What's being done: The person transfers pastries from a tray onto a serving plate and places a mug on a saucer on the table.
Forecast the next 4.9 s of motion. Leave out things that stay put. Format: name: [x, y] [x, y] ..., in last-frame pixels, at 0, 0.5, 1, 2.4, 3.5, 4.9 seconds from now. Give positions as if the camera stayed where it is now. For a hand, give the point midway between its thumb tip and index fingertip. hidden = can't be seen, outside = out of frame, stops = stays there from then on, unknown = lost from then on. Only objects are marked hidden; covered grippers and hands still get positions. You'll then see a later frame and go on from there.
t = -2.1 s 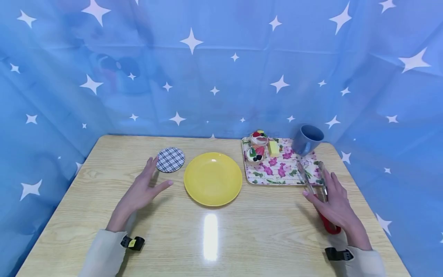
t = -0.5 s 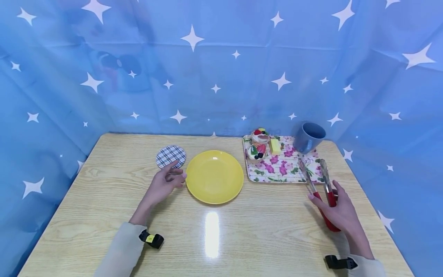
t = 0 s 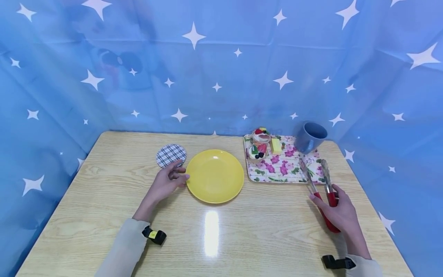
metal tongs with red handles: [323, 194] [322, 194] [322, 194] [310, 193] [301, 184] [293, 174]
right hand: [330, 190] [330, 193] [329, 194] [316, 194] [308, 185] [299, 176]

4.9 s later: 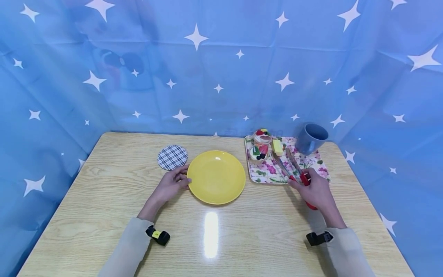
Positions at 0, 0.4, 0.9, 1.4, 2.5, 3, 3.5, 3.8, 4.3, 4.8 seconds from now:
metal tongs with red handles: [295, 175] [294, 173] [293, 172] [294, 172] [298, 171] [296, 171] [289, 171] [284, 172] [277, 174] [267, 177]
yellow rectangular cake slice: [278, 147] [278, 147] [278, 147] [277, 146] [278, 141] [275, 138] [265, 138] [260, 140] [250, 143] [240, 148]
right hand: [301, 177] [299, 176] [298, 175] [298, 175] [304, 175] [302, 175] [295, 176] [291, 177] [282, 180] [273, 182]

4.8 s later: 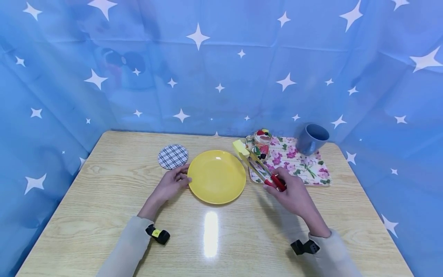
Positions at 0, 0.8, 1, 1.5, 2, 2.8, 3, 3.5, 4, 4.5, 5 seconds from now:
metal tongs with red handles: [268, 177] [255, 182] [253, 182] [253, 183] [254, 181] [254, 178] [253, 178] [251, 181] [253, 180] [258, 178] [268, 174]
yellow rectangular cake slice: [241, 148] [226, 158] [225, 159] [225, 162] [225, 162] [224, 161] stops
right hand: [274, 183] [260, 187] [259, 188] [258, 189] [259, 186] [259, 181] [258, 183] [256, 185] [257, 185] [262, 180] [272, 177]

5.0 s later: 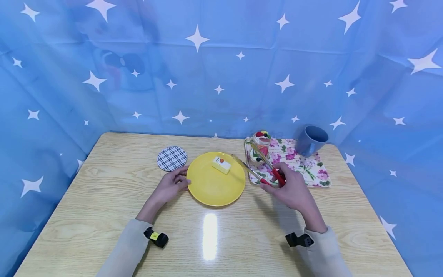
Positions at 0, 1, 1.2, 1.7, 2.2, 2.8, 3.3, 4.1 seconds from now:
metal tongs with red handles: [267, 175] [277, 172] stops
right hand: [272, 179] [283, 174] stops

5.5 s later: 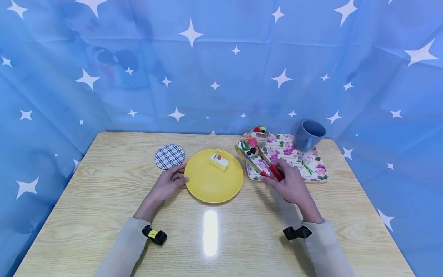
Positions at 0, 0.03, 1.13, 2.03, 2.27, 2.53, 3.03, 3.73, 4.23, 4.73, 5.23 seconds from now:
metal tongs with red handles: [267, 170] [267, 170] [254, 174] [238, 178] [234, 179] [230, 179] [225, 182] [227, 182] [229, 179] [234, 174] [240, 168]
round cream cake with strawberry, dark berries and green leaf: [249, 148] [248, 148] [234, 152] [217, 157] [211, 158] [207, 161] [203, 165] stops
right hand: [271, 173] [271, 173] [257, 179] [243, 183] [239, 184] [234, 185] [230, 188] [232, 188] [234, 184] [238, 179] [245, 173]

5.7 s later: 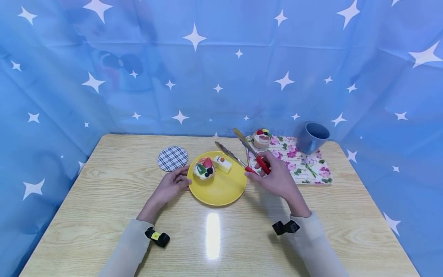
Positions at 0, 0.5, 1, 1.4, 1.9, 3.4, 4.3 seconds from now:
metal tongs with red handles: [252, 163] [261, 157] [268, 155] [272, 152] [276, 152] [276, 156] [275, 157]
right hand: [257, 165] [265, 159] [272, 158] [277, 155] [280, 155] [281, 158] [279, 159]

